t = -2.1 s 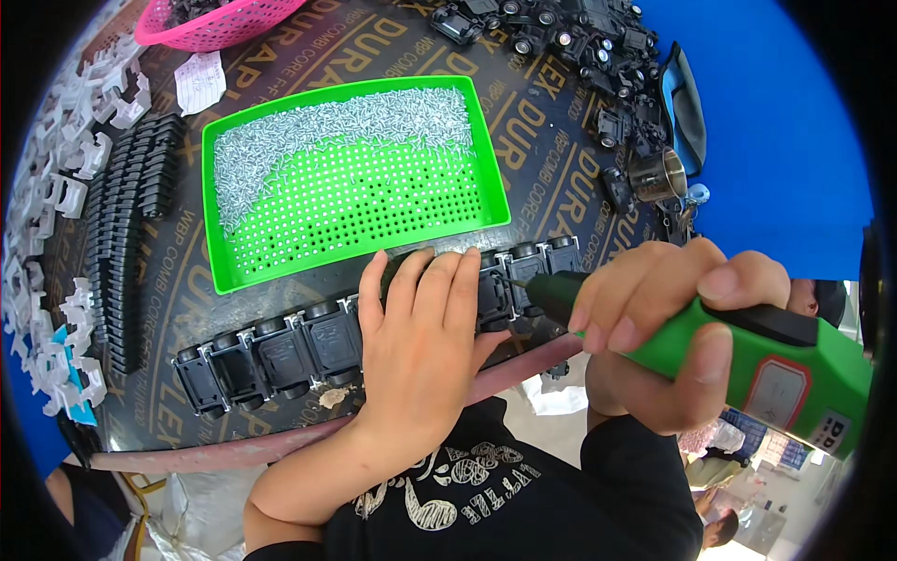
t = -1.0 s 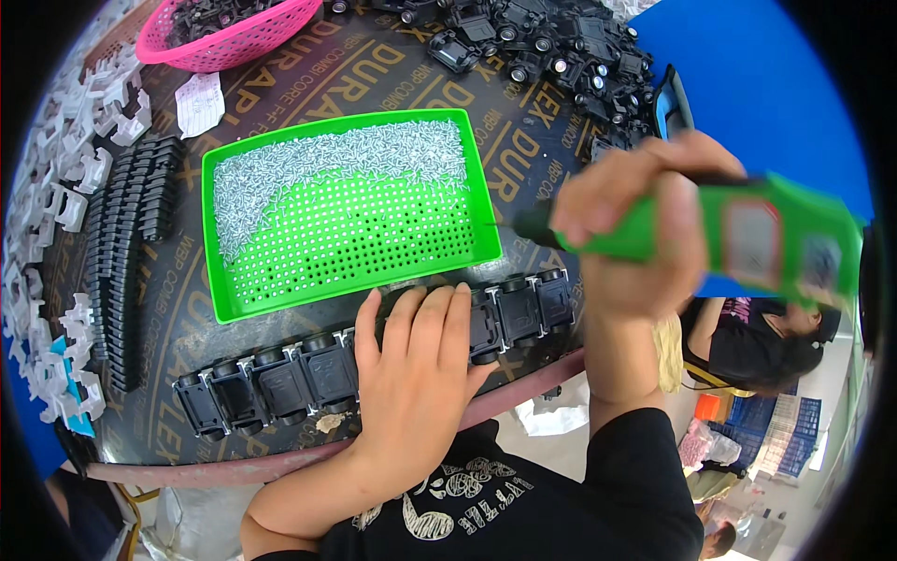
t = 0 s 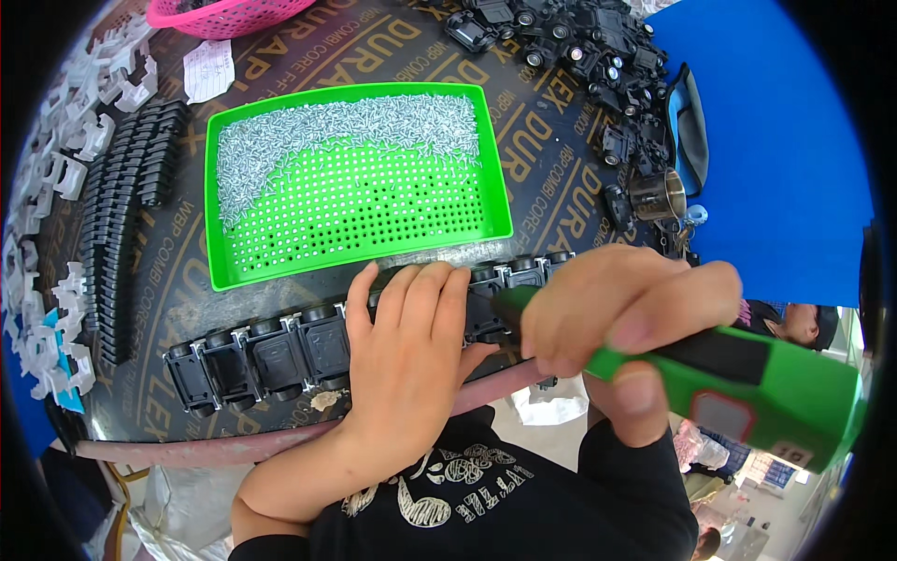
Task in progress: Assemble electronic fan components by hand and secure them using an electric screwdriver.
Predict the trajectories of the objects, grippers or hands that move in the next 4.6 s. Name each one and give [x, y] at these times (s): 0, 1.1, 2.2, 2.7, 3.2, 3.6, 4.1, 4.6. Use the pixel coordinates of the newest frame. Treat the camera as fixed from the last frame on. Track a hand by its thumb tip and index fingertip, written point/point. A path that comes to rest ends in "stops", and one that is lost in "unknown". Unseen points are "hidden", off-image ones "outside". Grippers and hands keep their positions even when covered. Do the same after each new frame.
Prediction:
green electric screwdriver: [694, 372] [685, 168] [702, 400] [683, 150] [742, 233] [720, 388] [691, 390] [753, 285]
right hand: [600, 410]/[626, 329] [607, 127]/[609, 97] [596, 439]/[623, 384] [605, 108]/[604, 77] [746, 194]/[717, 122] [679, 413]/[702, 323] [529, 391]/[547, 344] [737, 235]/[734, 210]

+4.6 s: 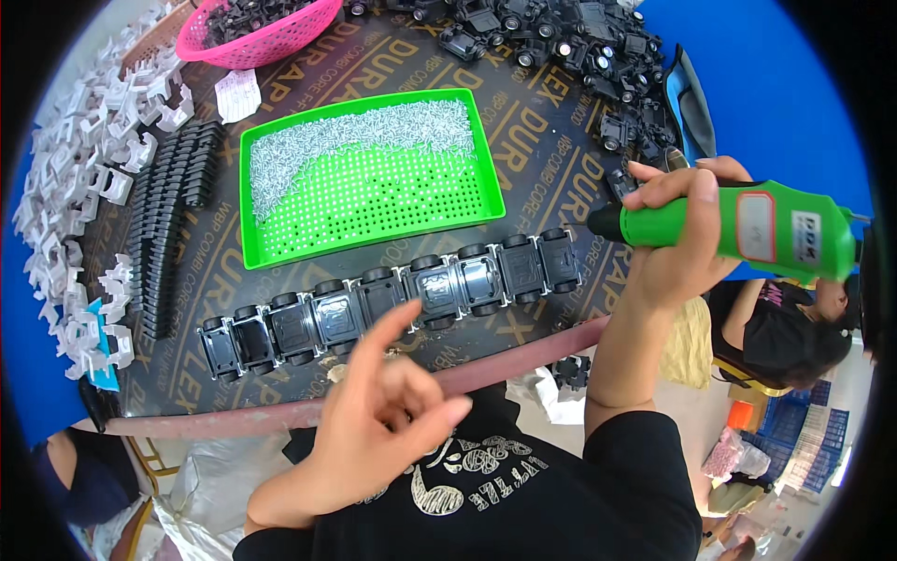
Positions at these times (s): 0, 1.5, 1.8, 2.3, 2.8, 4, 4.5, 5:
green electric screwdriver: [736, 226] [730, 233] [725, 242] [616, 120] [614, 120] [585, 289] [567, 114] [569, 125]
left hand: [457, 414]/[408, 300] [505, 359]/[508, 294] [482, 350]/[483, 286] [453, 335]/[454, 289] [419, 341]/[375, 310] [441, 336]/[417, 262] [449, 346]/[413, 263] [447, 343]/[410, 263]
right hand: [703, 173]/[702, 154] [705, 180]/[709, 167] [756, 224]/[726, 148] [525, 92]/[533, 70] [528, 92]/[538, 73] [422, 305]/[438, 269] [482, 102]/[486, 66] [485, 112]/[490, 73]

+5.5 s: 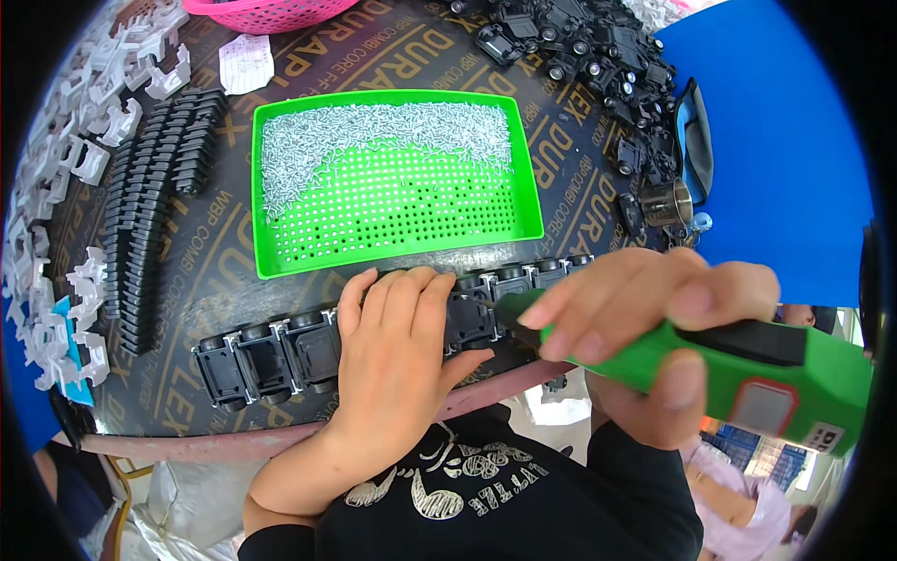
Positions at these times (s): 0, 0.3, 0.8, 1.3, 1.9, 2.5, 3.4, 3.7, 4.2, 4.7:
green electric screwdriver: [708, 365] [681, 387] [727, 270] [671, 189] [704, 380] [685, 403] [705, 243] [683, 398] [662, 440] [739, 311]
left hand: [470, 352]/[446, 278] [469, 353]/[452, 278] [474, 355]/[454, 279] [470, 355]/[457, 274] [465, 350]/[464, 271] [467, 352]/[458, 274] [457, 362]/[439, 282] [460, 354]/[444, 282] [454, 352]/[451, 279] [449, 391]/[398, 316]
right hand: [670, 402]/[692, 297] [509, 407]/[520, 351] [691, 210]/[685, 149] [578, 139]/[586, 113] [680, 402]/[688, 308] [560, 395]/[603, 336] [648, 193]/[639, 150] [655, 446]/[707, 351] [524, 459]/[543, 421] [732, 274]/[719, 214]

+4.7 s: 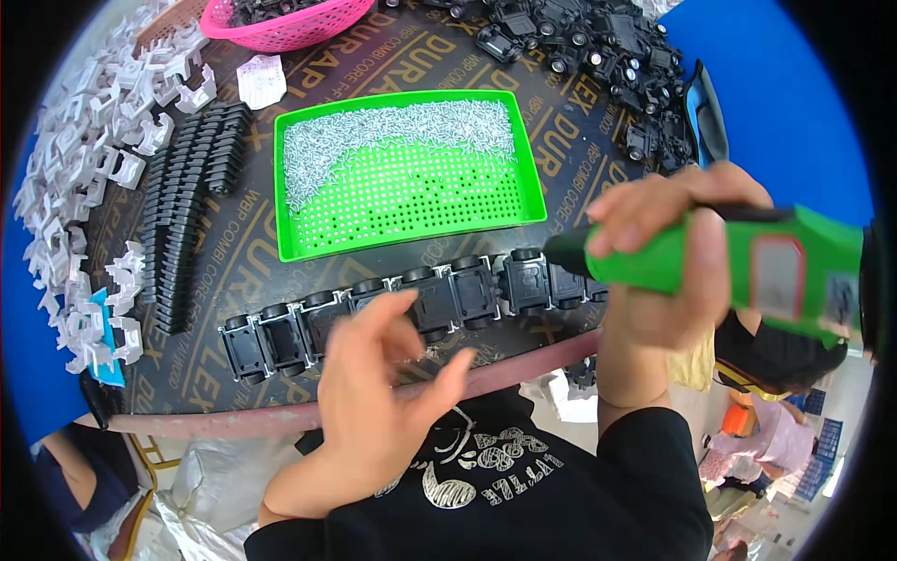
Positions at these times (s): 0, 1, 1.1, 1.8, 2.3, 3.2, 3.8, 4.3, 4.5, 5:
green electric screwdriver: [729, 264] [638, 144] [635, 141] [632, 155] [665, 317] [665, 189] [649, 185] [657, 324] [669, 324] [679, 333]
black toy car chassis: [371, 302] [371, 302] [371, 302] [366, 321] [370, 320] [394, 316] stops
black toy car chassis: [430, 302] [430, 302] [430, 302] [412, 307] [419, 306] [430, 303] [434, 301] [455, 298] stops
left hand: [453, 369]/[400, 291] [294, 382]/[168, 312] [271, 386]/[158, 312] [462, 355]/[437, 259] [462, 345]/[445, 263] [460, 349]/[445, 269] [468, 351]/[449, 266] [455, 342]/[438, 268] [455, 338]/[443, 267] [466, 347]/[453, 266]
right hand: [713, 223]/[694, 165] [540, 106]/[559, 84] [526, 108]/[552, 83] [539, 120]/[564, 93] [612, 347]/[630, 234] [593, 152]/[604, 124] [561, 152]/[577, 124] [591, 394]/[613, 255] [529, 351]/[556, 239] [659, 384]/[665, 273]

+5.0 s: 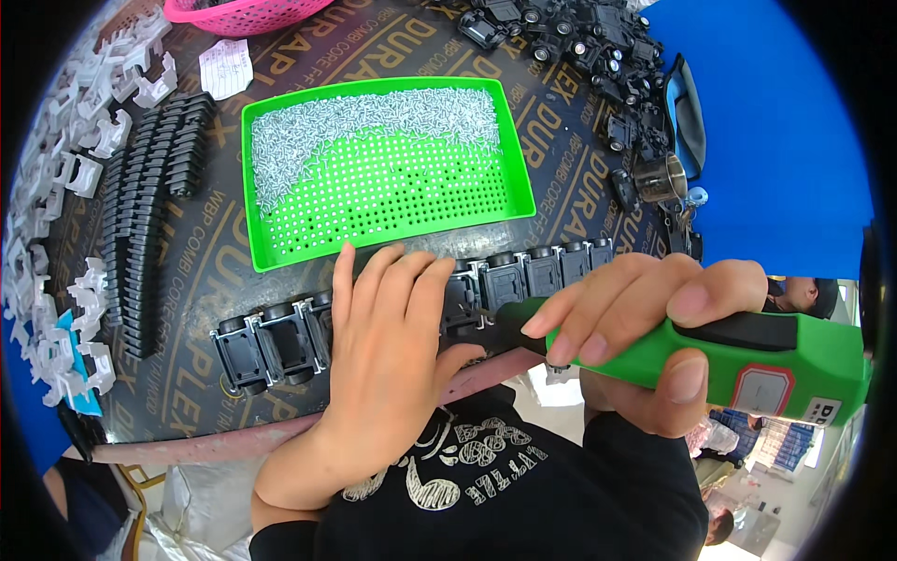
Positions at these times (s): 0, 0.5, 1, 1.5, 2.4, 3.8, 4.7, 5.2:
green electric screwdriver: [708, 353] [696, 342] [708, 364] [714, 374] [690, 403] [679, 383] [670, 145] [660, 148]
left hand: [457, 348]/[444, 266] [450, 345]/[456, 281] [464, 342]/[457, 330] [471, 345]/[461, 333] [467, 339]/[448, 266] [461, 341]/[442, 262] [468, 356]/[433, 273] [462, 350]/[432, 269]
right hand: [687, 399]/[697, 296] [654, 356]/[657, 264] [726, 381]/[724, 305] [734, 410]/[741, 323] [579, 432]/[623, 339] [624, 428]/[651, 328] [596, 100]/[597, 76] [584, 100]/[592, 81]

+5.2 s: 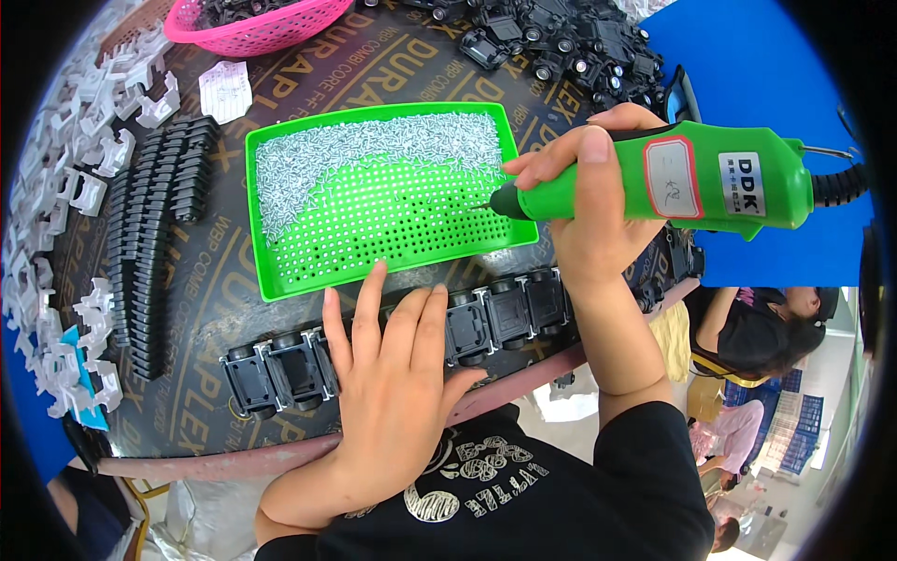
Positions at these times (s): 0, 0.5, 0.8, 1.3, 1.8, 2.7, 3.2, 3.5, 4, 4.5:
green electric screwdriver: [662, 178] [728, 280] [687, 388] [670, 357] [675, 164] [688, 430] [664, 427] [700, 389] [737, 349] [731, 359]
black toy car chassis: [385, 346] [393, 345] [387, 348] [385, 348] [386, 346] [384, 345] [383, 342] [387, 339] [408, 349] [408, 349]
left hand: [466, 375]/[436, 297] [465, 369]/[444, 298] [459, 369]/[439, 299] [457, 364]/[437, 297] [459, 370]/[447, 296] [459, 358]/[443, 293] [453, 351]/[447, 290] [458, 346]/[448, 281] [483, 445]/[417, 348] [475, 408]/[495, 364]
right hand: [586, 132]/[594, 110] [723, 226]/[706, 157] [622, 398]/[644, 272] [476, 388]/[491, 336] [602, 121]/[608, 104] [671, 415]/[680, 331] [497, 402]/[526, 348] [602, 381]/[613, 326] [727, 315]/[720, 273] [745, 348]/[741, 296]

